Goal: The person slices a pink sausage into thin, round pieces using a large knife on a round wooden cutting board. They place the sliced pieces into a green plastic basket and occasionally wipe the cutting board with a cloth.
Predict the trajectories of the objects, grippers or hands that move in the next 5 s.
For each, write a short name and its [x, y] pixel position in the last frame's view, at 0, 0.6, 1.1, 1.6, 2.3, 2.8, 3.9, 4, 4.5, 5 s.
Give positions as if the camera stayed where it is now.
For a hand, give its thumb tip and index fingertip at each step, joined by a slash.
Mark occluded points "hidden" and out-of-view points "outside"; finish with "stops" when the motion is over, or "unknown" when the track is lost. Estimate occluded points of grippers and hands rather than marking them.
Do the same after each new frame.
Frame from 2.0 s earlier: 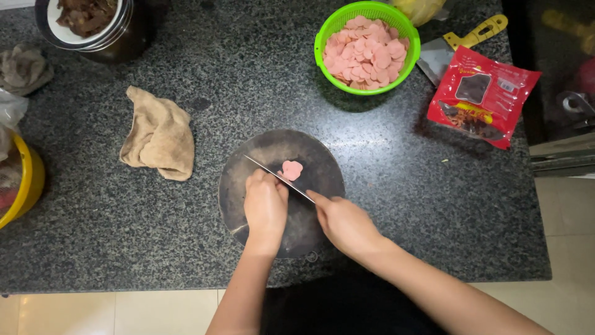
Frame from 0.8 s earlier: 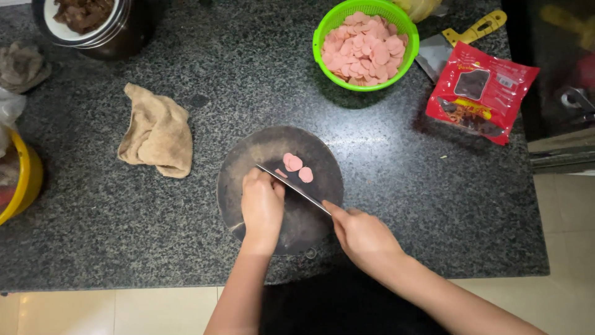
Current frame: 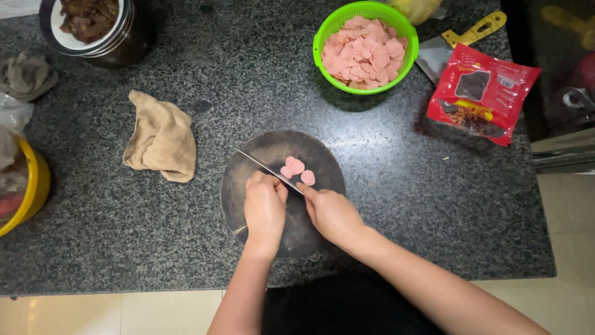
large kitchen knife: [276, 175] [295, 191] [276, 176] [303, 197] [277, 178] [301, 196] [301, 196] [300, 194] [275, 177] [298, 193]
right hand: [309, 201]/[301, 189] [330, 219]/[319, 204] [309, 203]/[299, 190] [338, 228]/[327, 208] [310, 203]/[300, 189] [336, 224]/[325, 209] [337, 225]/[325, 209] [337, 222]/[324, 207] [307, 201]/[297, 191] [334, 221]/[322, 207]

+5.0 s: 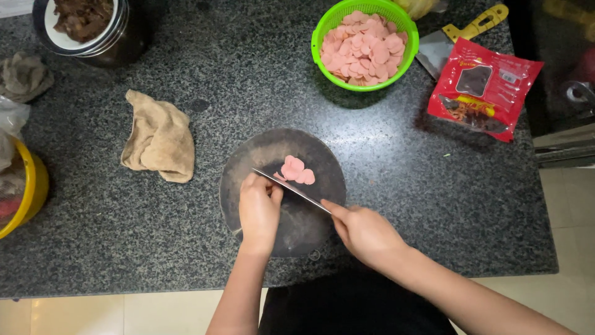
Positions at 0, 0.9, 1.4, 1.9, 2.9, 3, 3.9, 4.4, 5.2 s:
large kitchen knife: [297, 192] [282, 181] [299, 186] [318, 203] [349, 174] [348, 173] [345, 172] [345, 172] [309, 169]
pink sausage piece: [274, 182] [274, 183] [274, 184] hidden hidden hidden hidden [277, 185] [281, 172]
bunch of pink sausage slices: [296, 170] [296, 170] [296, 170] [296, 170] [305, 176] [307, 174] [354, 45] [354, 40] hidden
left hand: [276, 188]/[275, 191] [275, 187]/[275, 188] [265, 191]/[266, 183] [297, 185]/[286, 185] [310, 184]/[306, 169] [312, 168]/[310, 170] [355, 46]/[351, 42] [339, 45]/[353, 33] [280, 181]/[280, 169]
right hand: [335, 220]/[322, 205] [315, 206]/[304, 193] [336, 217]/[326, 199] [343, 225]/[332, 205] [371, 200]/[376, 206] [370, 200]/[376, 206] [367, 201]/[375, 205] [368, 200]/[375, 206] [341, 208]/[330, 187]

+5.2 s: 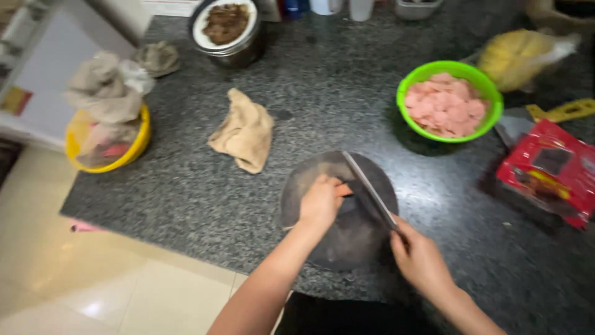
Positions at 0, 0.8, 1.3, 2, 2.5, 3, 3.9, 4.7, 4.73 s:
large kitchen knife: [372, 194] [395, 183] [341, 161] [314, 158] [307, 155] [315, 160] [358, 197] [365, 219] [365, 219]
left hand: [338, 198]/[341, 187] [105, 180]/[89, 165] [91, 181]/[98, 157] [95, 157]/[62, 122] [125, 138]/[123, 130] [228, 195]/[241, 181] [342, 195]/[349, 194] stops
right hand: [393, 237]/[387, 216] [406, 231]/[411, 215] [347, 208]/[348, 199] [320, 203]/[317, 192] [312, 199]/[307, 190] [323, 205]/[317, 193] [375, 244]/[372, 219] [391, 268]/[387, 239] [392, 269]/[387, 239]

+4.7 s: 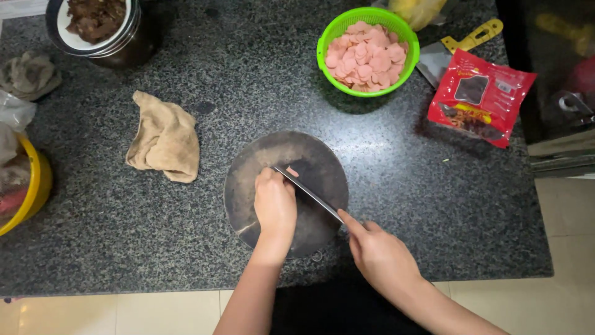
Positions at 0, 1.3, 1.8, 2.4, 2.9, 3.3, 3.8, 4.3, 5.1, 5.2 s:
large kitchen knife: [314, 197] [298, 182] [285, 170] [311, 193] [298, 182] [288, 171] [312, 193] [285, 170] [291, 175] [283, 170]
left hand: [287, 179]/[296, 177] [289, 176]/[296, 179] [288, 176]/[292, 182] [286, 178]/[294, 176] [288, 179]/[295, 179] [289, 176]/[289, 186] stops
right hand: [351, 239]/[341, 211] [334, 217]/[324, 196] [320, 199]/[310, 184] [351, 231]/[336, 207] [332, 215]/[321, 195] [320, 202]/[310, 184] [348, 229]/[335, 210] [318, 200]/[307, 184] [324, 206]/[311, 189] [315, 199]/[304, 182]

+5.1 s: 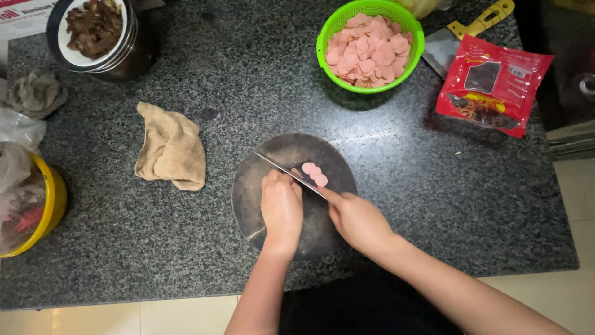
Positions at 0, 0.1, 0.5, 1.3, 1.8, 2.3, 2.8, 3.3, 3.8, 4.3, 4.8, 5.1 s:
large kitchen knife: [297, 178] [288, 173] [309, 189] [291, 174] [317, 185] [317, 196] [290, 175] [314, 194] [292, 177] [305, 190] [295, 181] [286, 173]
right hand: [331, 208]/[318, 191] [322, 201]/[310, 184] [348, 225]/[334, 206] [324, 204]/[314, 188] [352, 219]/[341, 202] [358, 231]/[344, 209] [323, 203]/[313, 187] [356, 229]/[342, 210] [324, 204]/[314, 190] [346, 223]/[332, 204] [331, 211]/[319, 194] [318, 199]/[307, 186]

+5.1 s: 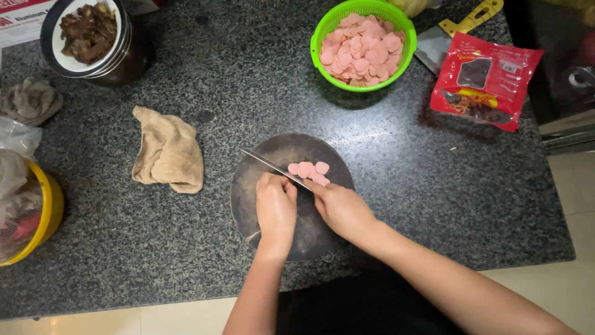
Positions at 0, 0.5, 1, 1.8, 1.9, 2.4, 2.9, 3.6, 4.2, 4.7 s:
large kitchen knife: [284, 173] [312, 192] [282, 173] [300, 186] [290, 178] [303, 188] [307, 189] [297, 187] [292, 182] [297, 186]
right hand: [316, 198]/[305, 185] [352, 227]/[340, 204] [315, 198]/[304, 185] [336, 213]/[326, 199] [325, 205]/[314, 191] [345, 219]/[331, 202] [350, 219]/[336, 203] [337, 216]/[323, 200] [328, 208]/[316, 194] [337, 215]/[323, 201]

